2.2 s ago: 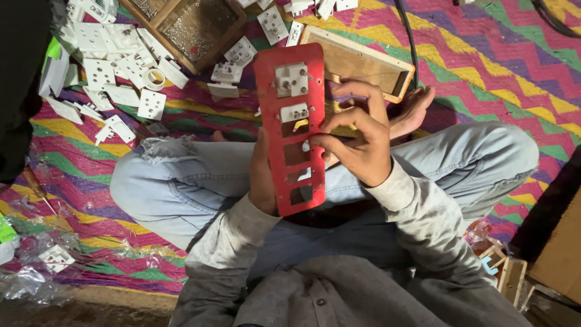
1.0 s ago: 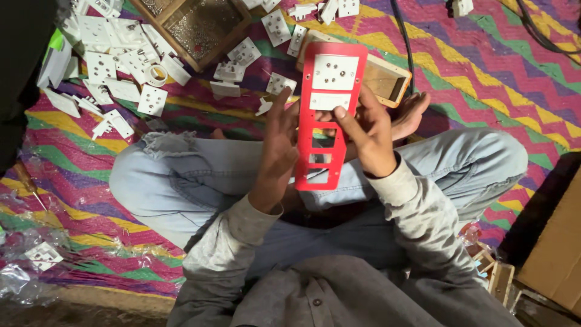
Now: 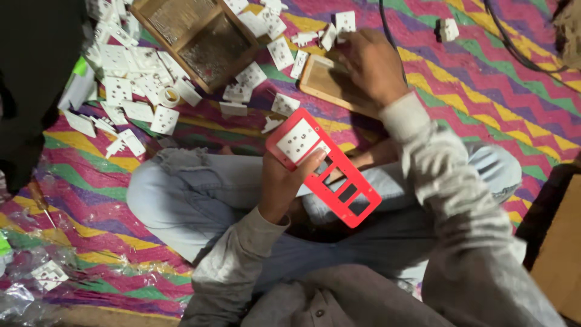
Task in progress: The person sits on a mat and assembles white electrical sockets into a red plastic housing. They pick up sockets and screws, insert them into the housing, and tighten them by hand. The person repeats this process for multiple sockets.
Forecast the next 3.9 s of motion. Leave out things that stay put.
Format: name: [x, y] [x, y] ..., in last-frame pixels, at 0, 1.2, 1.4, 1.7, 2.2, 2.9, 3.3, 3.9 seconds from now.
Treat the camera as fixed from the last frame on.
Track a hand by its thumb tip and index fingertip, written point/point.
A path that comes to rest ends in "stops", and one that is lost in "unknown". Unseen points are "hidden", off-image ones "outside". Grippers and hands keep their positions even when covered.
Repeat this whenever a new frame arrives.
red plastic socket plate: [323, 167] [306, 145] [312, 149] [316, 151] [318, 146] [311, 142] [307, 137] [313, 132]
white switch module: [344, 37] [320, 153] [317, 156] [318, 150] [317, 145] [319, 146] [314, 138] [322, 136]
left hand: [319, 154]/[314, 148] [296, 131]/[286, 121] [300, 134]/[295, 124] [302, 134]/[298, 126] [321, 152]/[306, 130] [327, 161]/[308, 133] [317, 154]/[299, 130] [313, 144]/[293, 124]
right hand: [340, 60]/[340, 42] [331, 157]/[314, 142] [327, 160]/[313, 146] [331, 154]/[327, 126] [331, 152]/[323, 118] [331, 147]/[330, 130] [331, 141]/[321, 120] [321, 158]/[322, 120]

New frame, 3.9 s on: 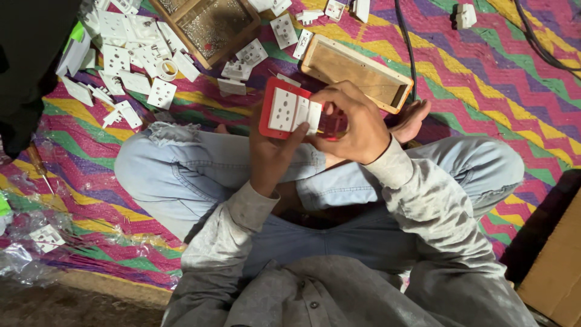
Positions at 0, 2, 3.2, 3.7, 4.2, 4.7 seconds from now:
red plastic socket plate: [304, 113] [280, 117] [286, 128] [284, 133] [286, 134] [285, 128]
white switch module: [313, 117] [280, 115] [300, 130] [298, 133] [300, 134] [291, 132]
left hand: [304, 126]/[285, 103] [282, 125]/[277, 113] [305, 143]/[286, 122] [302, 146]/[283, 125] [304, 145]/[282, 122] [295, 144]/[277, 119]

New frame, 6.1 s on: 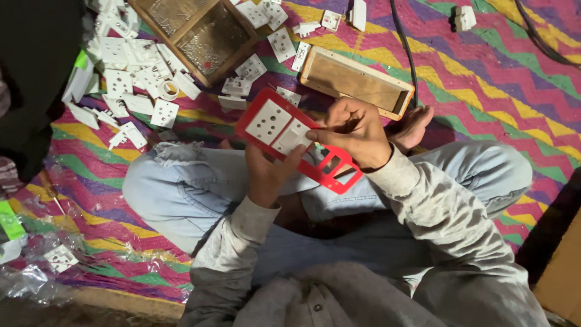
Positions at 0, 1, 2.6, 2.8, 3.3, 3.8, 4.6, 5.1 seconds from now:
red plastic socket plate: [299, 141] [337, 147] [237, 94] [235, 94] [273, 101] [289, 115] [297, 115] [298, 98]
white switch module: [298, 141] [324, 142] [249, 121] [250, 123] [284, 134] [298, 142] [301, 146] [301, 127]
left hand: [302, 148]/[282, 122] [337, 176]/[322, 128] [220, 125]/[257, 105] [225, 125]/[258, 107] [254, 136]/[286, 115] [263, 145]/[306, 133] [265, 145]/[311, 135] [272, 126]/[306, 118]
right hand: [319, 135]/[331, 124] [367, 140]/[356, 131] unknown

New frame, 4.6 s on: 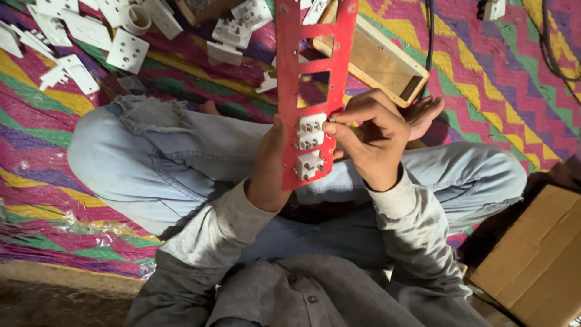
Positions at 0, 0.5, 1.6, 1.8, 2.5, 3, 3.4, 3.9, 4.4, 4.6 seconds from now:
red plastic socket plate: [313, 86] [311, 63] [278, 65] [280, 70] [293, 54] [298, 48] [318, 98] [338, 84] [342, 81] [348, 84]
white switch module: [311, 124] [309, 99] [281, 87] [284, 89] [296, 84] [298, 84] [314, 126] [311, 135] [310, 134] [312, 141]
left hand: [272, 118]/[322, 112] [274, 92]/[314, 89] [255, 74]/[287, 71] [258, 77]/[290, 72] [286, 59]/[295, 51] [299, 90]/[298, 63] [327, 125]/[328, 104] [322, 145]/[326, 120] [318, 144]/[315, 125] [321, 148]/[319, 128]
right hand: [326, 125]/[338, 114] [329, 111]/[330, 94] [314, 116]/[322, 102] [320, 109]/[317, 91] [328, 81]/[325, 57] [310, 113]/[308, 82] [391, 74]/[367, 93] [292, 0]/[290, 10] [226, 0]/[233, 0] [239, 54]/[241, 44]

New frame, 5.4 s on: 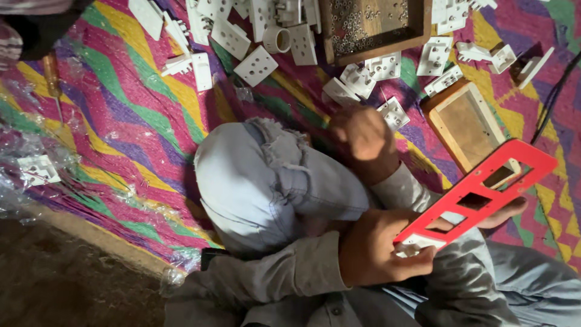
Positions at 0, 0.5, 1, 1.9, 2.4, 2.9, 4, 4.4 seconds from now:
red plastic socket plate: [472, 198] [478, 194] [446, 180] [422, 170] [436, 183] [424, 159] [450, 205] [461, 256]
white switch module: [423, 242] [423, 241] [412, 224] [404, 222] [406, 217] [405, 185] [459, 208] [468, 260]
left hand: [433, 255]/[442, 230] [433, 253]/[442, 229] [421, 241]/[430, 209] [418, 226]/[423, 199] [421, 232]/[431, 210] [418, 203]/[421, 171] [452, 264]/[492, 232] [443, 288]/[493, 270]
right hand: [339, 125]/[336, 117] [322, 136]/[321, 131] [429, 122]/[419, 105] [412, 221]/[425, 217] [415, 216]/[413, 187] [421, 188]/[427, 178] [501, 185]/[491, 179] [575, 236]/[527, 224]

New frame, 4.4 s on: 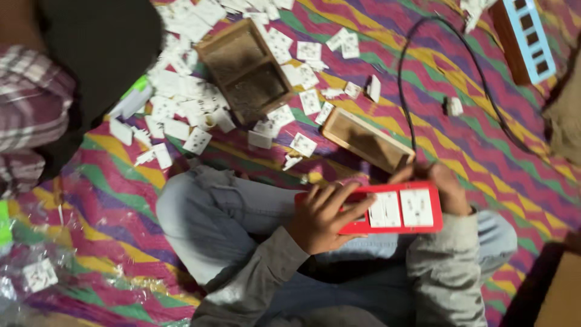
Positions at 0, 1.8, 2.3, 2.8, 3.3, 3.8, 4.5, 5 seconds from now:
red plastic socket plate: [370, 209] [279, 161] [291, 153] [295, 157] [304, 173] [295, 178] [294, 179] [304, 178]
white switch module: [376, 210] [284, 160] [296, 153] [297, 151] [306, 176] [297, 187] [298, 188] [307, 187]
left hand: [364, 235]/[371, 197] [290, 190]/[279, 157] [300, 186]/[294, 152] [300, 182]/[294, 156] [302, 175]/[315, 170] [302, 174]/[319, 172] [302, 176]/[323, 178] [303, 177]/[327, 179]

